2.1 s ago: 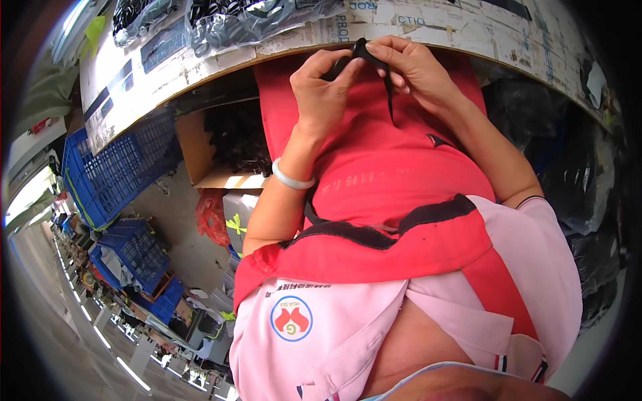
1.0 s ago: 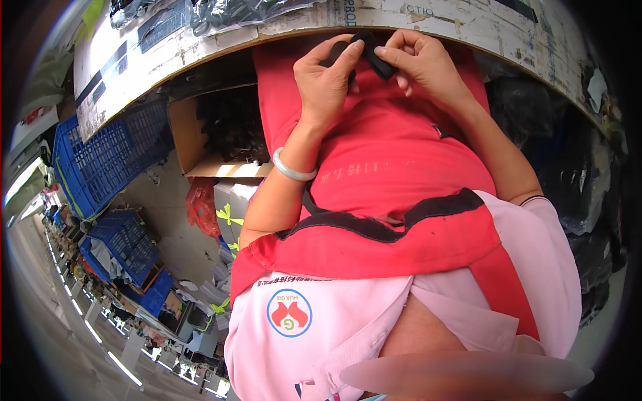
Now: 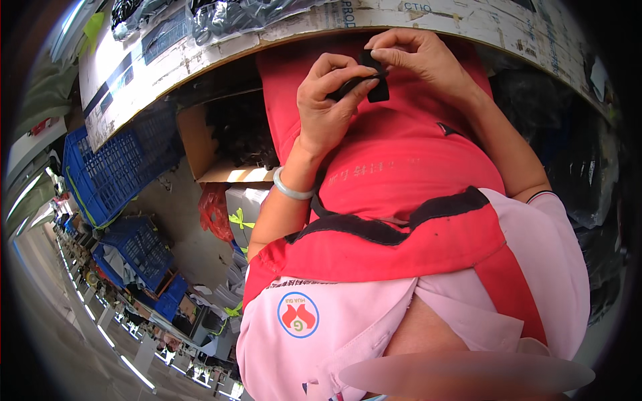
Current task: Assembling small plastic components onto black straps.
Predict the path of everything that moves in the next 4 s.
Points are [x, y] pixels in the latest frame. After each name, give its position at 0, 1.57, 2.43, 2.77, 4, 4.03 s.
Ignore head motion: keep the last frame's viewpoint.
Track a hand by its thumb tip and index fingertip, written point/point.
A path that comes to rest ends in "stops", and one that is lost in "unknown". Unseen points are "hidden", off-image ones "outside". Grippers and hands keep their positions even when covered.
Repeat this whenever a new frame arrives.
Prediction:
black webbing strap: hidden outside [401, 69] [393, 75] [371, 86] [367, 90]
black plastic buckle: hidden [341, 63] [347, 44] [347, 43] [364, 64] [363, 66]
handful of black plastic buckles: [343, 89] [335, 91] hidden hidden [330, 86] [328, 87]
left hand: [371, 86]/[370, 72] [343, 60]/[335, 64] [348, 55]/[350, 46] [354, 60]/[352, 48] [357, 73]/[355, 59] [358, 75]/[356, 62]
right hand: [378, 57]/[373, 57] outside [368, 41]/[369, 54] [365, 37]/[357, 47] [379, 44]/[377, 53] [378, 50]/[376, 59]

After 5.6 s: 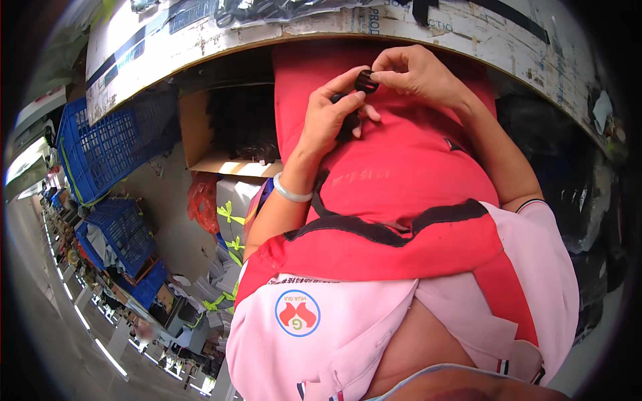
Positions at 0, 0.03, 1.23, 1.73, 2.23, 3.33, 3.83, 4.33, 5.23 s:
black webbing strap: hidden hidden [416, 89] [407, 84] [391, 91] [381, 94] [299, 46] hidden hidden
black plastic buckle: [366, 82] [367, 80] [360, 54] [362, 54] [359, 63] [380, 76] [276, 81] hidden hidden
handful of black plastic buckles: [348, 120] [347, 118] [340, 78] [340, 81] [350, 99] [340, 92] [346, 114] [350, 106] [356, 109]
left hand: [365, 96]/[365, 71] [360, 92]/[365, 76] [363, 66]/[363, 57] [359, 67]/[359, 54] [355, 63]/[368, 71] [375, 89]/[373, 75] [328, 75]/[349, 77] [333, 57]/[368, 67] [365, 72]/[369, 80]
right hand: [374, 82]/[378, 84] [377, 76]/[381, 78] [383, 48]/[377, 67] [384, 50]/[373, 44] [375, 63]/[369, 61] [385, 64]/[384, 62] [323, 35]/[320, 23] [368, 95]/[366, 92] [444, 16]/[440, 6]

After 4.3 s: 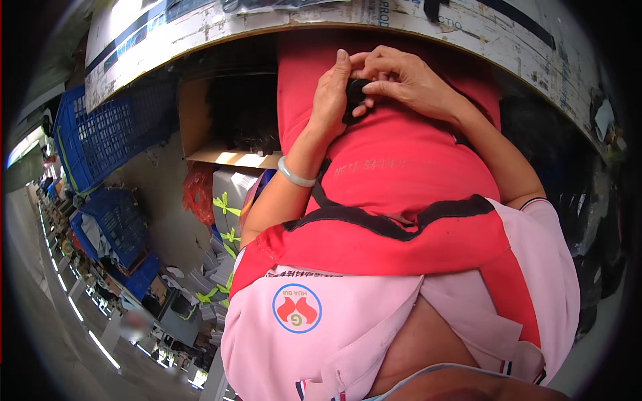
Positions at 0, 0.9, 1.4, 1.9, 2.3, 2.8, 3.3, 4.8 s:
black webbing strap: hidden outside [423, 9] [415, 87] [399, 77] [401, 41] [386, 70] [389, 83]
black plastic buckle: hidden [373, 70] [380, 58] [385, 50] [385, 49] [376, 48] [382, 53] [377, 62]
handful of black plastic buckles: [354, 98] [360, 101] [364, 92] [356, 67] [356, 76] [356, 88] [345, 68] [350, 75]
left hand: [339, 49]/[374, 61] [370, 65]/[374, 74] [377, 59]/[382, 68] [380, 57]/[381, 51] [378, 62]/[376, 50] [371, 46]/[376, 50] [376, 63]/[375, 52] [375, 68]/[373, 60]
right hand: [373, 88]/[371, 85] [452, 15]/[448, 5] [435, 48]/[431, 37] [404, 62]/[397, 68] [401, 45]/[392, 49] [414, 42]/[408, 34] [395, 57]/[391, 55] [393, 78]/[396, 86]

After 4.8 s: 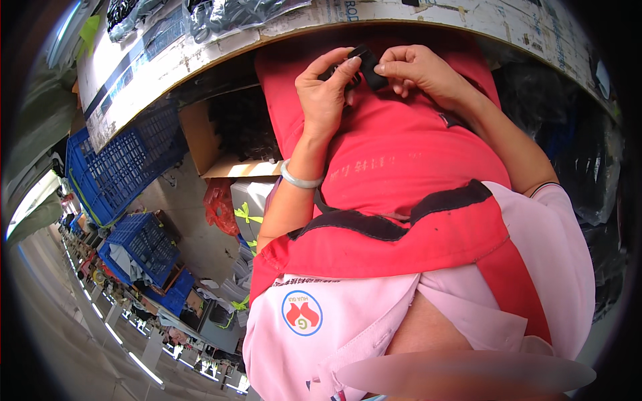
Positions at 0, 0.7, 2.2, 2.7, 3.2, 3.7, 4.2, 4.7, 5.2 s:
black webbing strap: [410, 2] [410, 2] [410, 2] outside [406, 69] [390, 82] [379, 73] [368, 52] [367, 70]
black plastic buckle: hidden hidden [333, 71] [319, 63] [355, 39] [352, 42] [360, 52] [351, 46] [354, 52]
handful of black plastic buckles: [333, 74] [333, 75] [335, 102] [325, 100] [348, 91] [329, 73] stops
left hand: [357, 61]/[354, 53] [358, 63]/[354, 53] [330, 69]/[340, 68] [304, 63]/[323, 67] [349, 48]/[355, 45] [352, 54]/[347, 45] [354, 61]/[353, 47] [339, 48]/[345, 44] [354, 59]/[349, 48]
right hand: [378, 68]/[383, 75] [373, 60]/[375, 67] [351, 71]/[352, 73] [426, 16]/outside [390, 45]/[384, 50] [376, 37]/[374, 52] [374, 37]/[366, 44] [377, 43]/[373, 45] [370, 57]/[378, 68]

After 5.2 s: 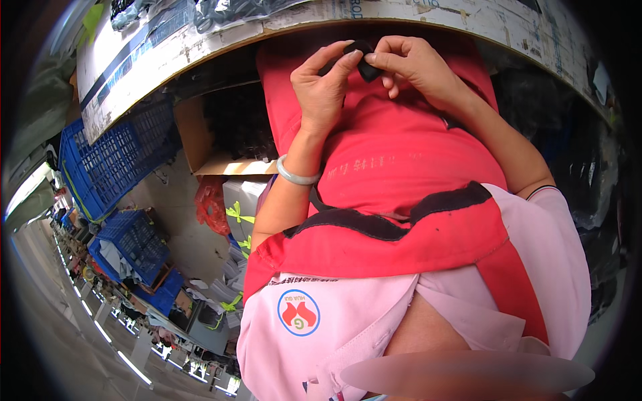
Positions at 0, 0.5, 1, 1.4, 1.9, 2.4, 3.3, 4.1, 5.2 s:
black webbing strap: [368, 66] [363, 68] [369, 78] [371, 62] [239, 81] hidden hidden hidden hidden
black plastic buckle: [356, 49] [354, 50] [367, 67] [376, 84] [245, 125] hidden hidden hidden hidden
black webbing strap: hidden hidden hidden hidden hidden hidden outside [421, 79] [397, 89]
black plastic buckle: hidden hidden hidden hidden hidden hidden [332, 64] [354, 44] [358, 54]
handful of black plastic buckles: [327, 68] [326, 69] [333, 81] [340, 94] [335, 109] [335, 99] [335, 87] hidden [344, 85]
left hand: [356, 56]/[351, 44] [355, 57]/[351, 46] [365, 74]/[365, 62] [373, 86]/[375, 75] [340, 85]/[341, 71] [315, 63]/[337, 55] [323, 60]/[339, 56] [351, 51]/[356, 52] [345, 48]/[360, 54]
right hand: [371, 54]/[379, 65] [370, 69]/[376, 74] [377, 59]/[372, 63] [381, 48]/[377, 52] [280, 67]/[267, 43] [346, 106]/[335, 88] [397, 30]/[386, 1] [394, 56]/[385, 43] [372, 50]/[364, 49]

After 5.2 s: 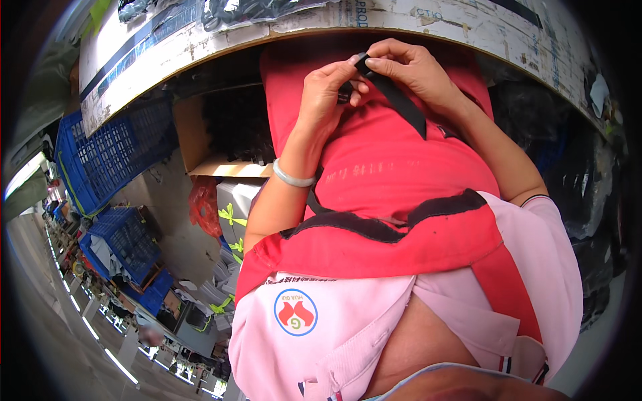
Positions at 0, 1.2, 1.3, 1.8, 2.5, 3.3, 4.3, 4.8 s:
black webbing strap: [397, 98] [375, 82] [375, 83] [373, 65] hidden hidden hidden hidden
black plastic buckle: [360, 62] [375, 76] [375, 77] [374, 84] hidden hidden hidden hidden
black webbing strap: hidden hidden hidden hidden hidden [391, 3] [388, 74] [382, 72]
black plastic buckle: hidden hidden hidden hidden [257, 125] [321, 80] [349, 56] [342, 57]
left hand: [348, 56]/[363, 62] [366, 84]/[371, 78] [366, 85]/[371, 79] [362, 86]/[367, 80] [247, 103]/[249, 96] [329, 78]/[330, 64] [340, 61]/[345, 54] [351, 71]/[357, 67]
right hand: [375, 59]/[367, 58] [381, 55]/[372, 57] [381, 54]/[372, 57] [378, 47]/[377, 46] outside [411, 17]/outside [369, 47]/[361, 48] [366, 45]/[364, 52]

